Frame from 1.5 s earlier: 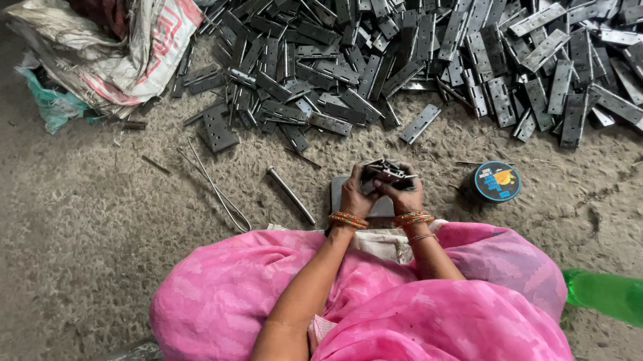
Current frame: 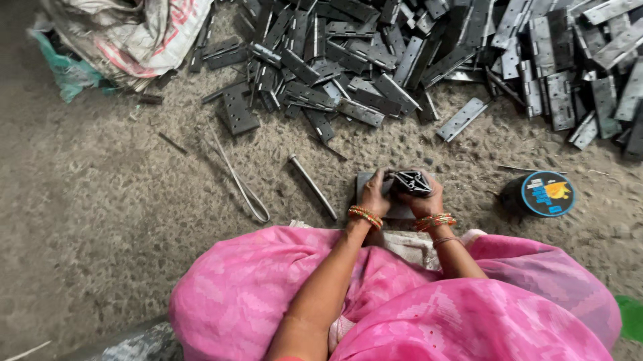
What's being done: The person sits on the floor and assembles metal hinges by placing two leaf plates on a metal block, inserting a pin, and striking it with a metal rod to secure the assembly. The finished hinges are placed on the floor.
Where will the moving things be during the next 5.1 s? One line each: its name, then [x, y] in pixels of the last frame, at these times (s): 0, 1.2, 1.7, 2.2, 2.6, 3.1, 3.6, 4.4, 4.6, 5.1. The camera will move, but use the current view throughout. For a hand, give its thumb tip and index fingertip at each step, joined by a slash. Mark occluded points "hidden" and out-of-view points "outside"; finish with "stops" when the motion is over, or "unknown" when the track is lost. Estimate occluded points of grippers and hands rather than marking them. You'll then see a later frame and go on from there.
stack of metal hinges: [409, 183] [401, 179] [397, 180] [391, 177] stops
metal striking rod with bolt head: [313, 188] [316, 176] [403, 194] [127, 173] [391, 188] [64, 354] [387, 187] [389, 191] [150, 195] [391, 197]
left hand: [390, 188]/[388, 167] [320, 173]/[322, 173] [381, 214]/[378, 194] [260, 219]/[243, 178] [373, 207]/[368, 187] [195, 291]/[132, 252] [365, 208]/[362, 194] [367, 204]/[367, 192] [277, 221]/[279, 178] [370, 213]/[368, 204]
right hand: [397, 192]/[404, 174] [384, 185]/[392, 173] [382, 187]/[390, 171] [378, 187]/[384, 170] stops

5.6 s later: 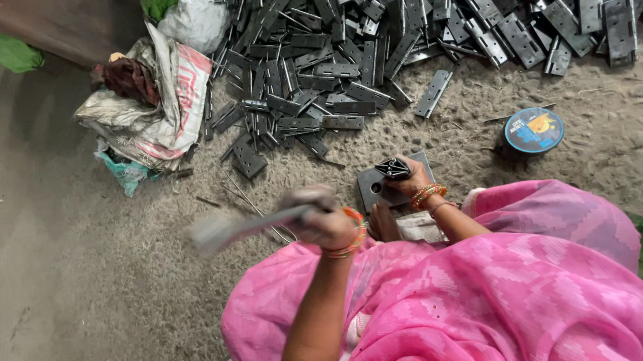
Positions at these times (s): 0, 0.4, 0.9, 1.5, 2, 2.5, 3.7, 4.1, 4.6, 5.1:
metal striking rod with bolt head: [259, 225] [373, 180] [387, 176] [168, 288] [358, 166] [387, 180] [209, 205] [388, 177] [335, 167] [323, 143]
left hand: [318, 217]/[318, 195] [378, 203]/[374, 195] [374, 197]/[367, 190] [292, 233]/[286, 210] [356, 190]/[352, 178] [386, 200]/[379, 187] [299, 214]/[289, 193] [385, 196]/[381, 189] [351, 194]/[345, 179] [341, 189]/[336, 175]

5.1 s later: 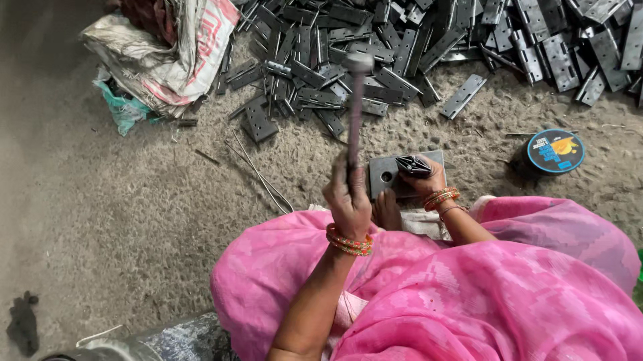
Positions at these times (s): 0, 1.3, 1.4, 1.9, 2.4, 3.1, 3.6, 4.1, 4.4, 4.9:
stack of metal hinges: [414, 166] [416, 165] [415, 166] [425, 153] [433, 148] [448, 149] [450, 160] [419, 214] [377, 226] [219, 304]
metal striking rod with bolt head: [355, 120] [395, 154] [386, 132] [394, 155] [400, 153] [342, 154] [343, 170] stops
left hand: [358, 172]/[355, 157] [387, 182]/[382, 172] [379, 177]/[373, 164] [392, 174]/[386, 169] [398, 168]/[391, 170] [366, 165]/[359, 165] [391, 173]/[387, 162] [409, 251]/[405, 216] [401, 266]/[407, 248] [239, 322]/[234, 293]
right hand: [400, 173]/[403, 160] [402, 171]/[404, 159] [402, 171]/[405, 160] [408, 162]/[410, 148] [412, 155]/[414, 144] [438, 139]/[453, 142] [444, 147]/[441, 150] [422, 208]/[420, 196] [380, 241]/[376, 220] [296, 338]/[272, 276]

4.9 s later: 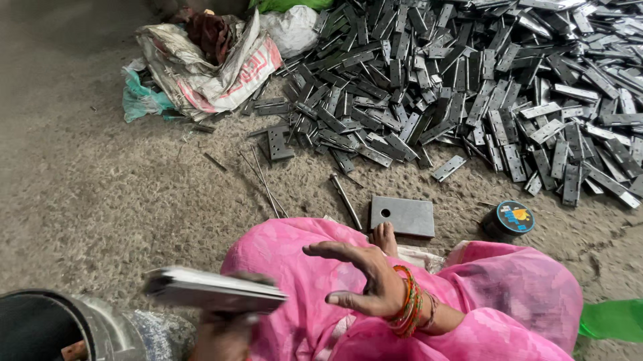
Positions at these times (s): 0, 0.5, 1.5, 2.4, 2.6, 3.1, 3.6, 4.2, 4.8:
dark steel hinge: [376, 155] [376, 155] [376, 155] [376, 155] [387, 172] [413, 154] [387, 208] [443, 195] [424, 209]
left hand: [232, 313]/[232, 284] outside/[7, 310] [369, 200]/[368, 197] [363, 192]/[359, 178] [365, 193]/[362, 178] [385, 173]/[384, 167] [362, 231]/[355, 226] [408, 222]/[404, 223] [394, 230]/[389, 229]
right hand: [331, 304]/[316, 247] [388, 264]/[378, 242] [442, 210]/[439, 206] [420, 212]/[419, 209] [420, 212]/[419, 208] [417, 211]/[419, 210] [413, 213]/[414, 210] [410, 209]/[408, 212] [404, 227]/[402, 221]

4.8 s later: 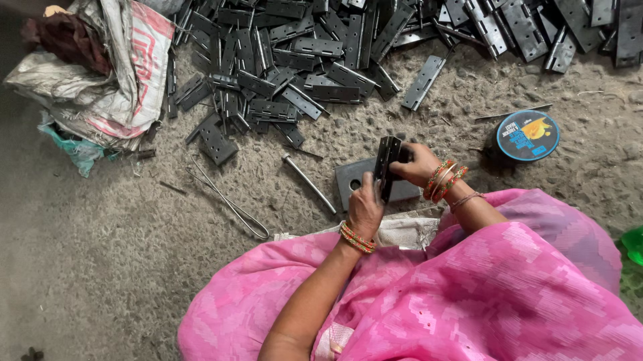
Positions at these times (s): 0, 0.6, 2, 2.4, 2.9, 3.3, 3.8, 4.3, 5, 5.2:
dark steel hinge: [336, 93] [336, 93] [336, 93] [336, 93] [336, 93] [345, 109] [312, 117] [352, 166] [340, 185] [365, 179]
left hand: [378, 181]/[373, 180] [369, 186]/[376, 180] [396, 179]/[393, 176] [375, 176]/[367, 170] [341, 111]/[335, 94] [338, 113]/[340, 111] [317, 126]/[315, 127] [345, 177]/[342, 169] [355, 190]/[342, 175] [377, 181]/[370, 178]
right hand: [392, 166]/[390, 157] [390, 171]/[386, 166] [412, 156]/[419, 139] [406, 173]/[411, 152] [403, 173]/[407, 155] [401, 173]/[405, 158] [398, 157]/[397, 144] [405, 149]/[404, 137] [358, 163]/[358, 160] [388, 159]/[385, 155]

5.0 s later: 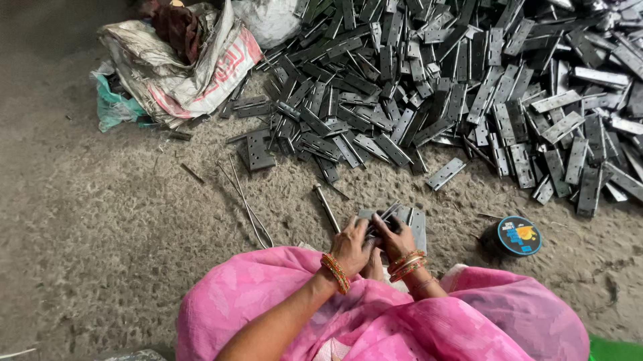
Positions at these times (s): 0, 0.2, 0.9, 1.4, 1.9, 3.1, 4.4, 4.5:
metal striking rod with bolt head: [328, 210] [328, 210] [328, 210] [328, 210] [327, 208] [240, 193] [343, 197] [343, 196]
dark steel hinge: [412, 223] [412, 223] [412, 223] [412, 223] [412, 223] [412, 223] [435, 237] [440, 236]
dark steel hinge: [382, 221] [401, 226] [408, 233] [406, 235] [415, 219] [371, 228] [395, 233] [395, 233]
left hand: [374, 237]/[366, 221] [391, 237]/[383, 234] [393, 246]/[385, 243] [387, 244]/[385, 241] [360, 220]/[355, 219] [305, 187]/[307, 177] [341, 209]/[334, 217] [342, 210]/[334, 217]
right hand: [377, 218]/[375, 216] [402, 224]/[397, 222] [404, 239]/[405, 229] [402, 239]/[402, 234] [404, 218]/[413, 213] [378, 245]/[382, 240] [426, 227]/[436, 223] [441, 225]/[454, 224]

